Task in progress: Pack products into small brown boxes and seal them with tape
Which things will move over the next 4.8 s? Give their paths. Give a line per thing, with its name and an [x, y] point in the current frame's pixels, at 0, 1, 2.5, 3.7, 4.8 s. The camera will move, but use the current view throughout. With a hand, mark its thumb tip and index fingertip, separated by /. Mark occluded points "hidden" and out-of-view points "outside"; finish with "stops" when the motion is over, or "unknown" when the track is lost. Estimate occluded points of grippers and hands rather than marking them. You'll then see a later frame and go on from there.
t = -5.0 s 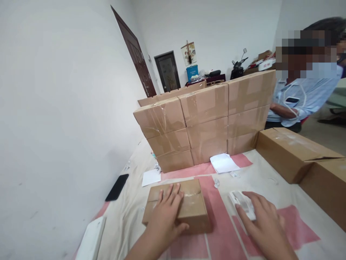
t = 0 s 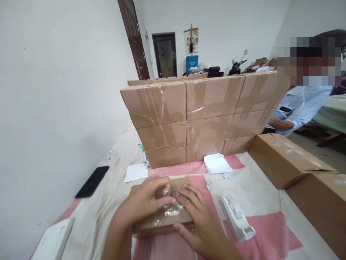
small brown cardboard box: [162, 209] [164, 208] [165, 206] [166, 205] [168, 205]
strip of clear tape: [172, 209] [168, 209] [152, 206] stops
left hand: [174, 199]/[164, 198] [173, 191]/[172, 182] [170, 184]/[172, 185] [172, 184]/[172, 182] [172, 184]/[171, 182]
right hand: [178, 224]/[174, 197] [178, 222]/[174, 199] [211, 178]/[211, 167] [227, 175]/[218, 166] [224, 174]/[224, 176]

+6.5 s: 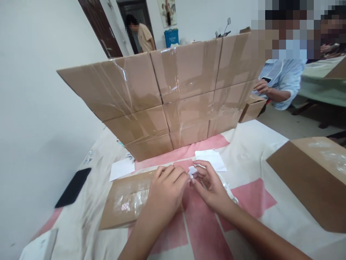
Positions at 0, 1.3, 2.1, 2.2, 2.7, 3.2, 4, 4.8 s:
small crumpled white label: [192, 173] [188, 175] [185, 176] [178, 170] [180, 173] [182, 173] [187, 175] [183, 172]
left hand: [188, 178]/[188, 183] [180, 174]/[182, 180] [176, 171]/[178, 179] [174, 169]/[176, 177] [176, 171]/[178, 178] [176, 172]/[178, 178] [183, 174]/[180, 181] [180, 172]/[177, 178]
right hand: [192, 179]/[193, 166] [193, 180]/[192, 168] [196, 180]/[189, 183] [198, 177]/[192, 180] [221, 150]/[219, 146] [210, 160]/[207, 162] [188, 180]/[186, 176] [187, 184]/[184, 173]

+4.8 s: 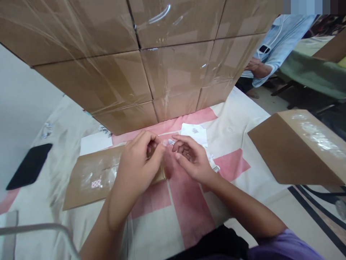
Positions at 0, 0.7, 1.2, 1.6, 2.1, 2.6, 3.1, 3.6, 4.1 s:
small brown cardboard box: [105, 177] [109, 175] [109, 174] [109, 174] [110, 174] [110, 175] [113, 174] [118, 172] [122, 170]
small crumpled white label: [168, 143] [169, 152] [169, 155] [169, 155] [170, 156] [168, 157] stops
right hand: [173, 155]/[170, 144] [170, 155]/[165, 154] [168, 159]/[166, 157] [169, 158]/[165, 157] [168, 159]/[170, 159] [166, 159]/[163, 159] [169, 160]/[164, 160] [167, 160]/[164, 161] [167, 161]/[165, 163]

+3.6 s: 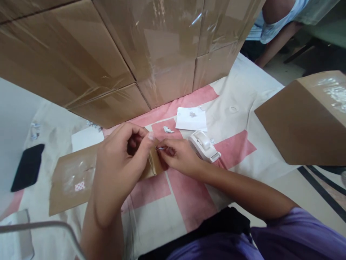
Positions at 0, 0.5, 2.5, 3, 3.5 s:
small brown cardboard box: [89, 177] [93, 175] [99, 158] [100, 157] [98, 160]
left hand: [149, 135]/[147, 141] [151, 135]/[148, 142] [153, 144]/[154, 146] [154, 144]/[154, 146] [153, 142]/[151, 145]

